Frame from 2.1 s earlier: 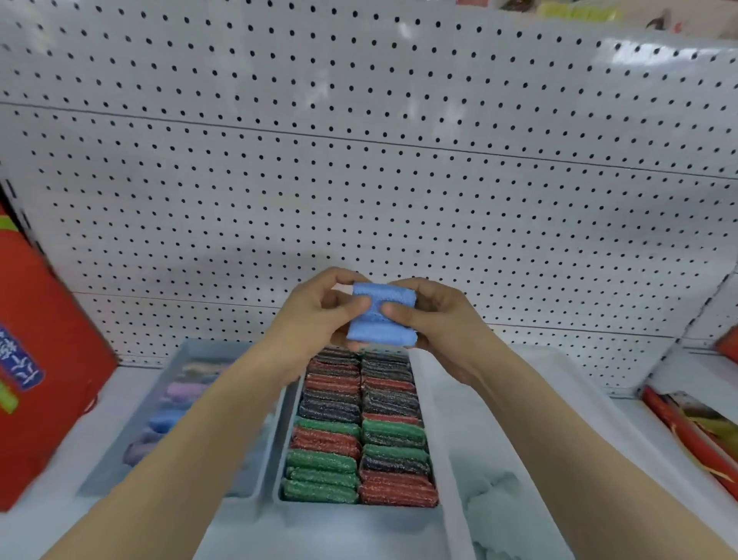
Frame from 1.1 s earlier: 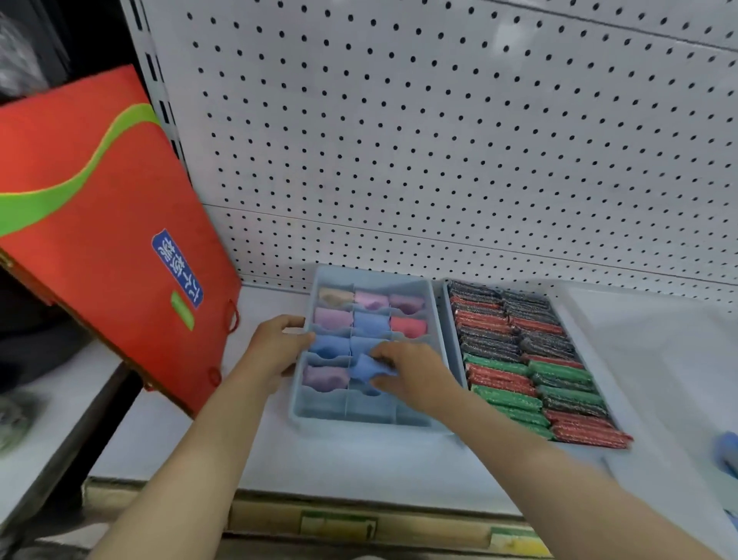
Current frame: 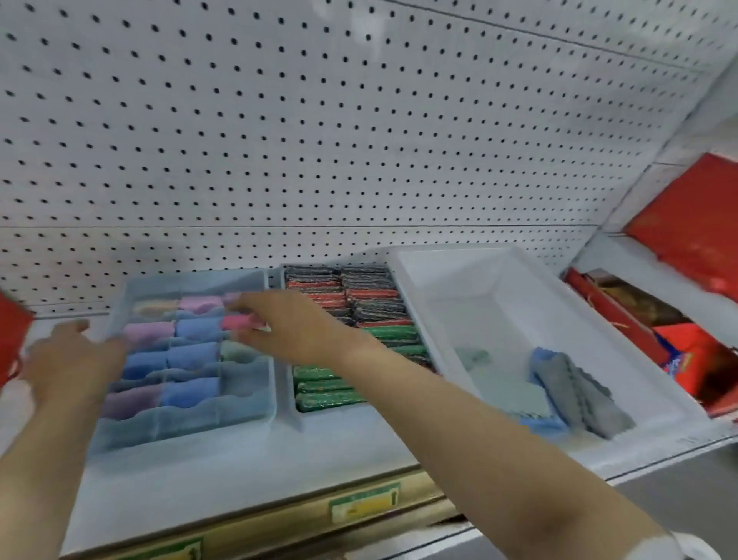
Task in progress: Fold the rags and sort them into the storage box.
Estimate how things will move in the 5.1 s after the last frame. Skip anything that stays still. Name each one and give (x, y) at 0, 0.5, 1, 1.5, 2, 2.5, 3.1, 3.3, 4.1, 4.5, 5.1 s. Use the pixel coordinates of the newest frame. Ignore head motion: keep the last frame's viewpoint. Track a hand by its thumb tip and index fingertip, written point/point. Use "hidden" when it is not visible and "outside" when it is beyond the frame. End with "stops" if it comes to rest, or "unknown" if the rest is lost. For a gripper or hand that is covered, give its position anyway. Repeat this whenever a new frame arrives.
pale green rag: (510, 390) (520, 388) (646, 355) (725, 300) (696, 274) outside outside outside outside outside outside
left hand: (123, 344)/(98, 334) (465, 332)/(453, 312) (583, 331)/(536, 291) (546, 260)/(545, 267) (528, 243)/(557, 255) (612, 157)/(598, 140) (628, 95)/(618, 94) (616, 86)/(590, 87) (638, 103)/(610, 113) (579, 159)/(558, 168) (604, 161)/(578, 193)
right hand: (235, 334)/(232, 312) (521, 388)/(533, 375) (537, 315)/(525, 312) (602, 252)/(578, 241) (563, 265)/(561, 244) (628, 157)/(601, 179) (571, 238)/(560, 229) (557, 299)/(543, 277) (619, 228)/(605, 233) (664, 232)/(647, 235) (696, 155)/(661, 156)

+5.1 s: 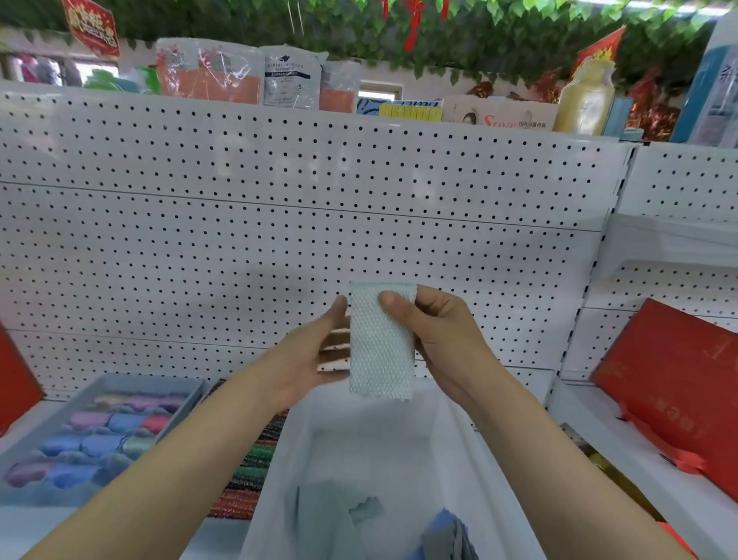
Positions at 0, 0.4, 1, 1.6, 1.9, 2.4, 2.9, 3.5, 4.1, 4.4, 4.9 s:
pale green rag: (382, 341) (377, 332) (356, 358) (361, 364) (365, 360) (311, 342) (188, 325) (64, 426) (111, 469) (106, 471) (108, 477)
left hand: (350, 302)/(368, 327) (380, 322)/(380, 325) (357, 335)/(361, 332) (348, 337)/(357, 333) (337, 343)/(356, 335) (308, 335)/(305, 325) (174, 311)/(189, 315) (57, 410)/(63, 387) (36, 437)/(43, 426) stops
right hand: (387, 299)/(374, 299) (386, 302)/(373, 294) (368, 354)/(382, 311) (367, 345)/(361, 343) (369, 349)/(357, 336) (320, 336)/(318, 329) (205, 330)/(198, 319) (70, 439)/(74, 429) (123, 463)/(127, 451) (109, 465)/(119, 458) (115, 468)/(120, 465)

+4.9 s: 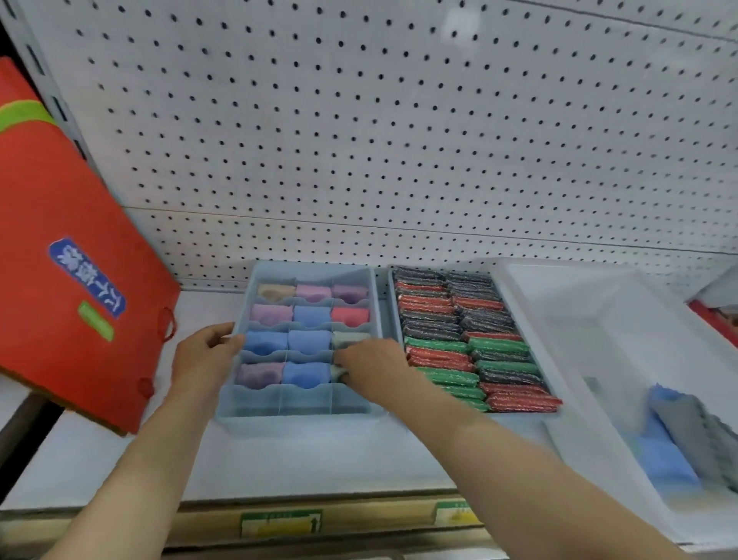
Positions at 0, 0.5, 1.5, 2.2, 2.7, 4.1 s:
pale green rag: (338, 373) (366, 375) stops
pale green rag: (589, 398) (589, 398) (693, 327) outside outside (698, 293)
left hand: (240, 336)/(240, 326) (471, 315)/(465, 298) (695, 281)/(699, 275) (715, 204)/(710, 203) outside outside/(704, 176)
right hand: (345, 366)/(337, 360) (542, 320)/(533, 308) (712, 259)/(681, 283) outside outside (724, 294)/(698, 287)

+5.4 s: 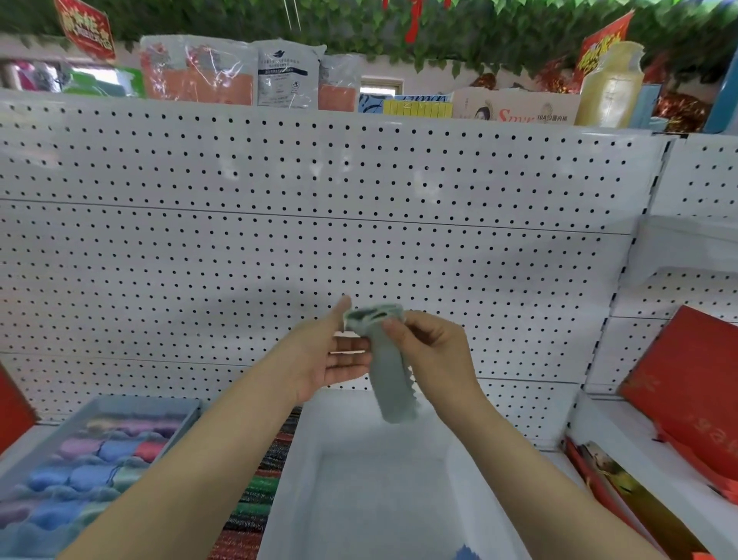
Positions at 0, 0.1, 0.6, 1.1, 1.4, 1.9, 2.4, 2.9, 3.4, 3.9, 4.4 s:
pale green rag: (386, 358) (390, 354) (374, 391) (365, 435) (366, 401) (392, 343) (394, 347) (368, 373) (369, 386) (286, 342) (47, 367)
left hand: (354, 301)/(367, 328) (348, 284)/(369, 309) (389, 319)/(382, 319) (350, 323)/(345, 326) (345, 331)/(344, 325) (363, 314)/(364, 324) (378, 345)/(375, 350) (356, 336)/(345, 316) (375, 360)/(370, 342) (309, 332)/(316, 321) (175, 363)/(182, 345)
right hand: (386, 322)/(381, 334) (393, 311)/(392, 338) (395, 321)/(388, 324) (359, 421)/(347, 420) (364, 390)/(366, 392) (395, 294)/(390, 302) (394, 294)/(391, 302) (377, 356)/(388, 312) (377, 356)/(375, 351) (335, 337)/(324, 320) (181, 372)/(188, 364)

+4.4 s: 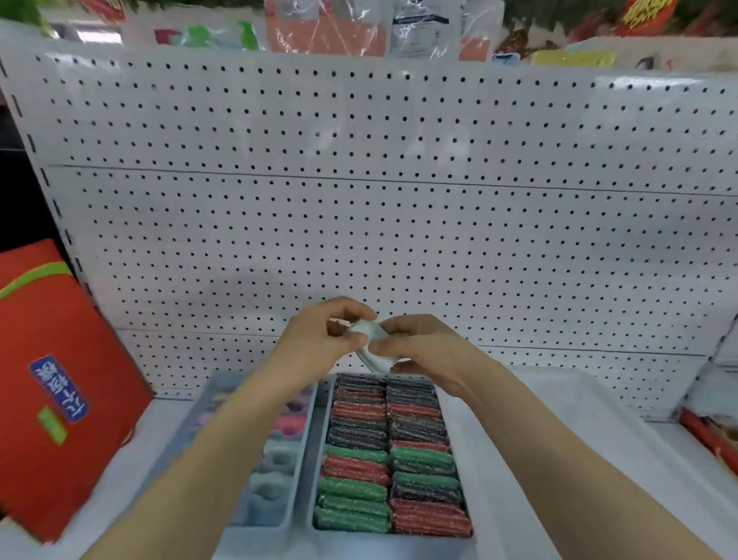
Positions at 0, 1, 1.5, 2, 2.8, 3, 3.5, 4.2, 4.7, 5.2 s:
pale green rag: (374, 345) (127, 506) (132, 507) (136, 511) (183, 520) (197, 522) (236, 530) stops
blue rag: (631, 535) (631, 535) (631, 535) (631, 535) (631, 535) outside (553, 454) (572, 399) (581, 391) (569, 345)
left hand: (364, 338)/(376, 321) (162, 456)/(175, 441) (165, 455)/(175, 440) (168, 453)/(176, 439) (517, 474)/(506, 446) (514, 481)/(498, 460) (608, 434)/(576, 415) (583, 315)/(590, 289) (592, 307)/(598, 288) (600, 261)/(597, 267)
right hand: (370, 348)/(367, 340) (152, 502)/(161, 488) (166, 497)/(162, 490) (165, 509)/(165, 504) outside outside (612, 415)/(603, 412) (652, 385)/(629, 350) (671, 311)/(675, 320) (694, 293)/(691, 293)

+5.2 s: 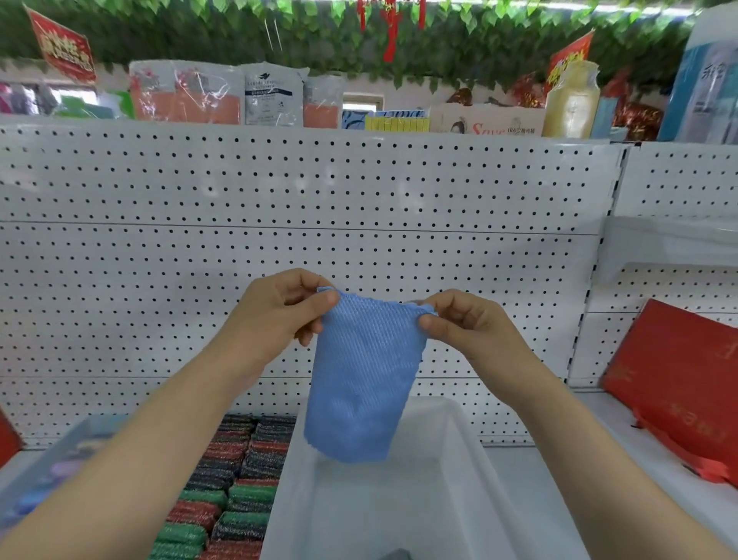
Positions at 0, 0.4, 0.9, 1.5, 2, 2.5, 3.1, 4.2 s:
blue rag: (363, 372) (389, 413) (376, 411) (345, 414) (357, 433) (375, 431) (377, 377) (314, 380)
left hand: (333, 294)/(335, 300) (371, 304)/(369, 307) (379, 316)/(368, 308) (358, 323)/(358, 301) (341, 326)/(351, 302) (334, 355)/(341, 339) (370, 369)/(366, 365) (310, 366)/(312, 360)
right hand: (421, 320)/(419, 319) (390, 316)/(387, 314) (374, 324)/(366, 312) (346, 447)/(342, 421) (344, 423)/(334, 430) (351, 398)/(356, 410) (369, 325)/(366, 339) (326, 364)/(325, 367)

